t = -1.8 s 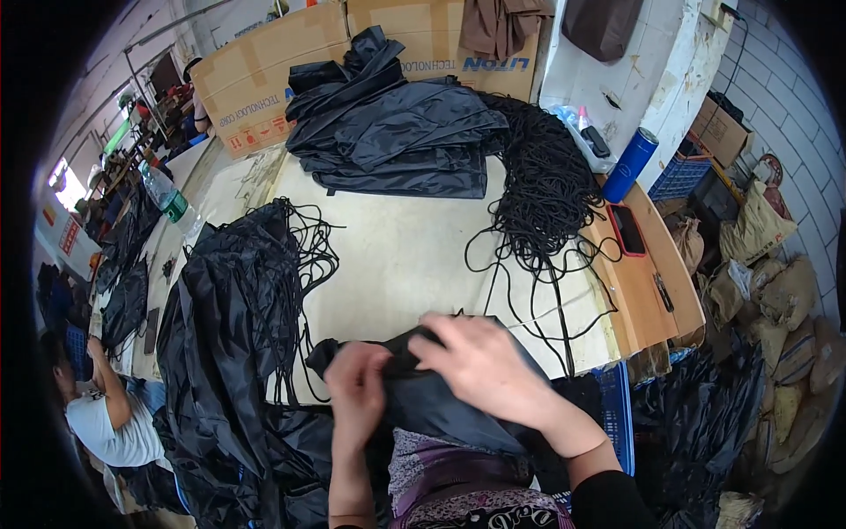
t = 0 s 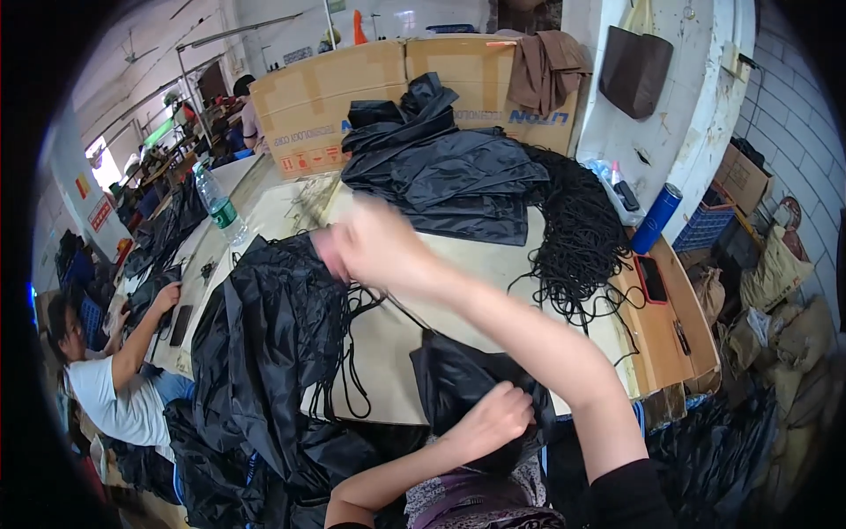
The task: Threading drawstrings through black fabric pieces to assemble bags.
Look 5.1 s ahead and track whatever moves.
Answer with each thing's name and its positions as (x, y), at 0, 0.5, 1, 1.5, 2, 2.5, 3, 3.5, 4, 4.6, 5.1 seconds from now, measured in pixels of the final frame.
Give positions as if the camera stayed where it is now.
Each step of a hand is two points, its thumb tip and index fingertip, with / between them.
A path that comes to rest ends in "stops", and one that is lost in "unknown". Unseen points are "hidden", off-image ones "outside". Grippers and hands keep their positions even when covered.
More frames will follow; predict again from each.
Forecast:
black fabric bag: (469, 386) (496, 396) (293, 450) (383, 456) (388, 448) (213, 278) (254, 337) (300, 323) stops
black drawstring cord: (410, 315) (380, 153) (441, 359) (259, 445) (281, 280) (310, 196) hidden hidden hidden hidden hidden
black drawstring cord: hidden hidden hidden hidden hidden hidden hidden (613, 344) (596, 337) (590, 355) (584, 344)
thin metal threading wire: hidden (477, 160) (521, 300) (541, 379) (526, 381) (515, 387) (505, 392) (497, 396) (440, 419) (564, 412) (514, 415)
left hand: (525, 423)/(520, 419) (410, 304)/(384, 296) (159, 448)/(152, 431) (256, 395)/(270, 395) (316, 422)/(309, 412) (171, 209)/(152, 186) (289, 327)/(274, 312) (374, 420)/(397, 415) (433, 413)/(448, 419) (560, 387)/(572, 392) (518, 408)/(525, 419)

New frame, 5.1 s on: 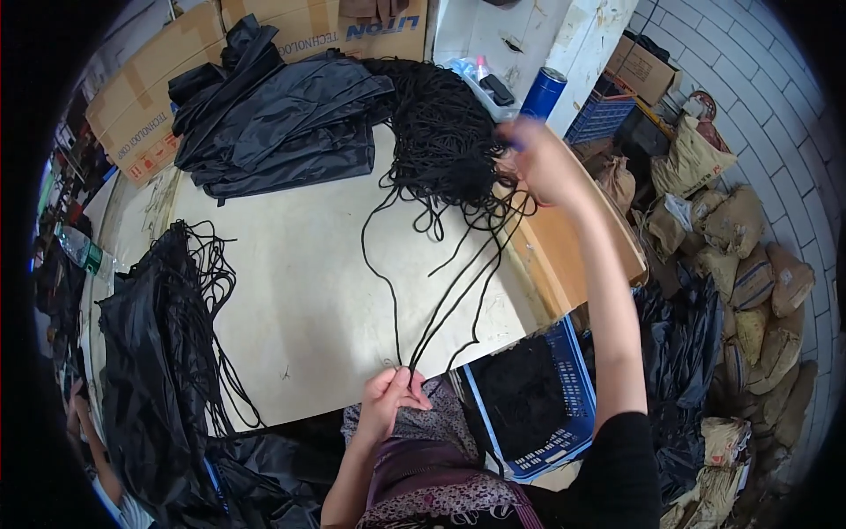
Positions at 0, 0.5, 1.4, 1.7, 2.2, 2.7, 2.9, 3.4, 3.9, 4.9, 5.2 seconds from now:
black drawstring cord: (456, 284) (466, 303) (453, 309) (437, 329) (426, 307) (427, 303) (425, 306) (420, 306) (417, 306) (420, 297) (421, 288)
thin metal threading wire: (403, 380) (414, 400) (404, 391) (394, 387) (393, 391) (414, 394) (451, 373) (436, 397) (425, 388) (433, 389) (433, 378)
left hand: (404, 372)/(419, 381) (416, 389)/(430, 400) (407, 383)/(422, 389) (393, 377)/(411, 381) (390, 381)/(405, 383) (408, 386)/(421, 377) (453, 373)/(465, 371) (431, 379)/(441, 370) (429, 384)/(438, 386) (433, 392)/(438, 387) (428, 381)/(429, 378)
right hand: (527, 165)/(519, 144) (540, 151)/(533, 162) (494, 223)/(486, 225) (478, 259)/(469, 246) (471, 254)/(463, 246) (488, 341)/(483, 334) (468, 354)/(465, 346) (478, 336)/(476, 332) (431, 385)/(428, 374) (466, 357)/(463, 347) (434, 384)/(432, 375)

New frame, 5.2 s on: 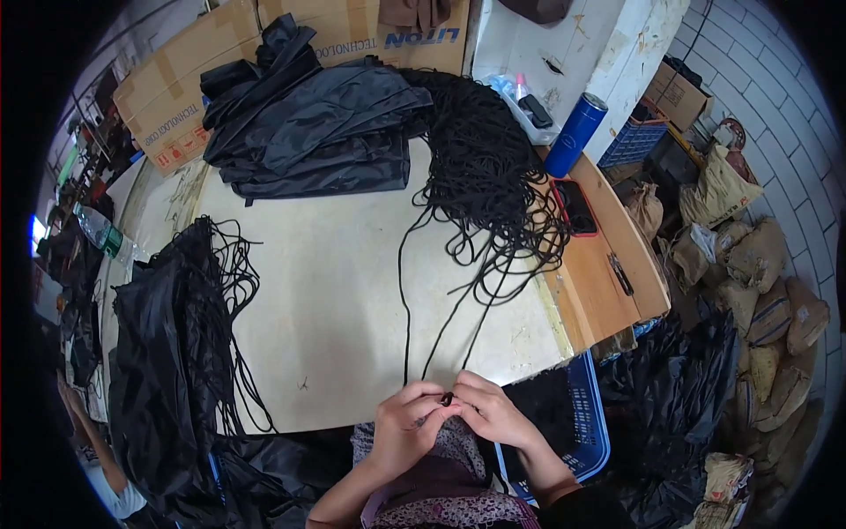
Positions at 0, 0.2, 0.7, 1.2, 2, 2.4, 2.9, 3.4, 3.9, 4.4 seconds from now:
black fabric bag: (321, 167) (321, 167) (323, 178) (296, 266) (310, 315) (306, 320) (306, 319) (311, 318) stops
black drawstring cord: (449, 317) (469, 313) (466, 307) (453, 322) (457, 313) (453, 321) stops
thin metal threading wire: (452, 403) (477, 385) (506, 367) (439, 383) (425, 374) (490, 382) (512, 392) (497, 405) (502, 401) (504, 395)
left hand: (447, 406)/(448, 403) (429, 331)/(428, 323) (367, 223)/(371, 214) (345, 334)/(337, 313) (353, 364)/(355, 344) (377, 385)/(393, 360) (387, 373)/(398, 362) (389, 368)/(395, 362) stops
right hand: (452, 408)/(451, 400) (469, 385)/(470, 377) (497, 368)/(487, 372) (440, 386)/(438, 384) (409, 368)/(409, 364) (416, 390)/(413, 382) (445, 393)/(437, 382) (445, 388)/(441, 382) (442, 387)/(438, 381) (444, 378)/(443, 374)

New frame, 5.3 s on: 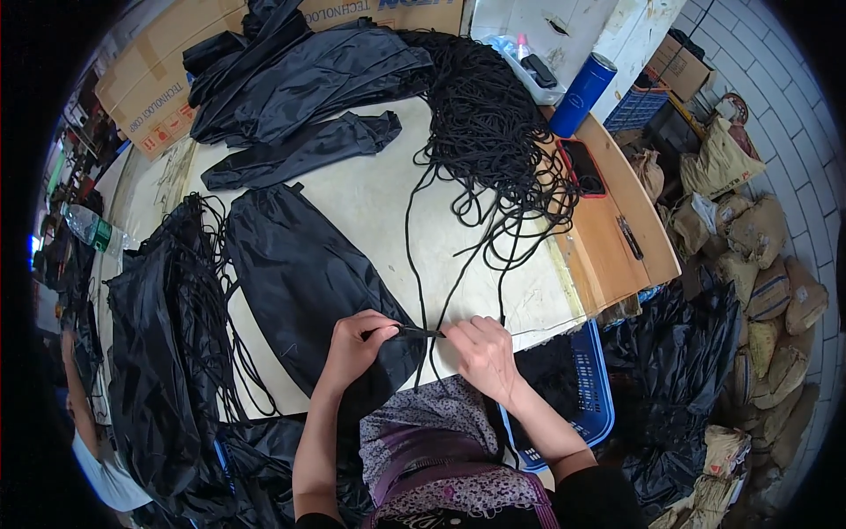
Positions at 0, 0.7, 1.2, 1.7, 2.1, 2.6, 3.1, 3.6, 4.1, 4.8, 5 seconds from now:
thin metal threading wire: (522, 332) (525, 330) (524, 328) (524, 323) (523, 325) (523, 325) (523, 325) (508, 307) (442, 347) (443, 352) (428, 360)
left hand: (393, 331)/(393, 326) (392, 338)/(393, 330) (392, 338)/(394, 330) (393, 336)/(397, 329) (393, 334)/(395, 328) (394, 334)/(397, 327) (395, 334)/(398, 326) (375, 342)/(379, 333) (374, 354)/(389, 346) (318, 351)/(316, 368) (324, 350)/(327, 370)
right hand: (459, 344)/(450, 333) (456, 346)/(442, 331) (453, 345)/(444, 332) (452, 343)/(442, 328) (454, 340)/(445, 330) (453, 338)/(445, 330) (450, 337)/(444, 333) (451, 334)/(441, 325) (462, 349)/(452, 347) (474, 357)/(457, 348) (465, 364)/(449, 359)

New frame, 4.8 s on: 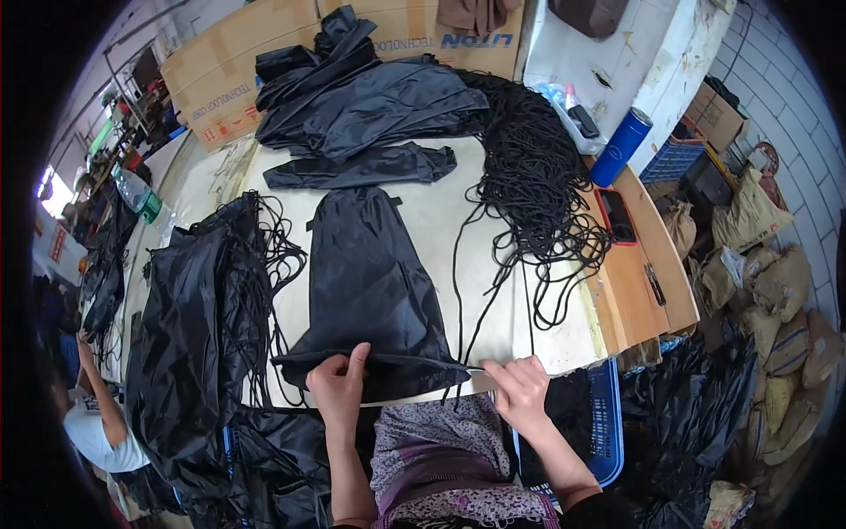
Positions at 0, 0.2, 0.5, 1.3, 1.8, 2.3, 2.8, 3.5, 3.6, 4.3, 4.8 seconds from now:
black fabric bag: (373, 298) (367, 295) (357, 295) (346, 276) (120, 283) (369, 279) (385, 280) (392, 277) (400, 277) (374, 274) (377, 275)
black drawstring cord: (489, 307) (485, 316) (482, 320) (485, 308) (408, 185) (537, 291) (526, 298) (522, 367) (524, 361) (478, 356) (474, 346)
thin metal threading wire: (473, 369) (458, 374) (445, 380) (392, 349) (438, 318) (479, 291) (544, 307) (554, 421) (523, 424) (556, 401) (552, 398)
left hand: (356, 354)/(351, 369) (364, 352)/(362, 371) (366, 349)/(372, 356) (303, 312)/(288, 298) (91, 327)/(101, 336) (374, 365)/(402, 326) (366, 380)/(369, 361) (383, 418)/(390, 398) (442, 410)/(459, 383) (440, 360)/(455, 356) (440, 352)/(447, 347)
right hand: (500, 378)/(487, 367) (491, 383)/(477, 377) (485, 387)/(473, 381) (459, 363)/(455, 356) (627, 144)/(616, 136) (527, 378)/(513, 354) (548, 305)/(545, 304) (570, 426)/(553, 418) (528, 427)/(511, 418) (485, 381)/(478, 363) (492, 385)/(476, 363)

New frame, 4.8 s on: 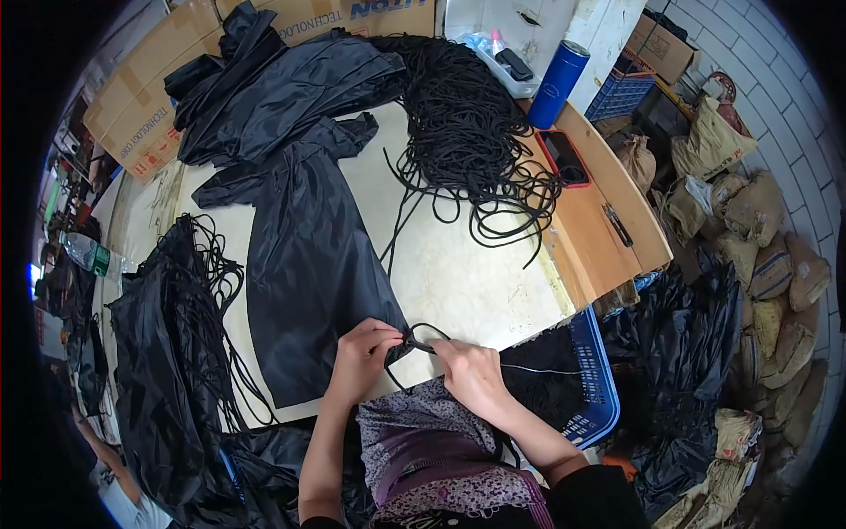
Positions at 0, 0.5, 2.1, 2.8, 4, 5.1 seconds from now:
black fabric bag: (315, 271) (315, 271) (329, 254) (343, 293) (269, 480) (239, 479)
black drawstring cord: (427, 327) (426, 327) (405, 375) (224, 189) (430, 207) (334, 276)
thin metal threading wire: (522, 368) (535, 353) (321, 360) hidden (541, 117) hidden
left hand: (392, 340)/(398, 333) (395, 340)/(398, 332) (273, 350)/(286, 360) (335, 387)/(310, 351) (263, 502)/(227, 493) outside
right hand: (454, 364)/(433, 343) (448, 362)/(434, 337) (460, 383)/(444, 378) (344, 291)/(342, 282) outside (453, 183)/(443, 175)

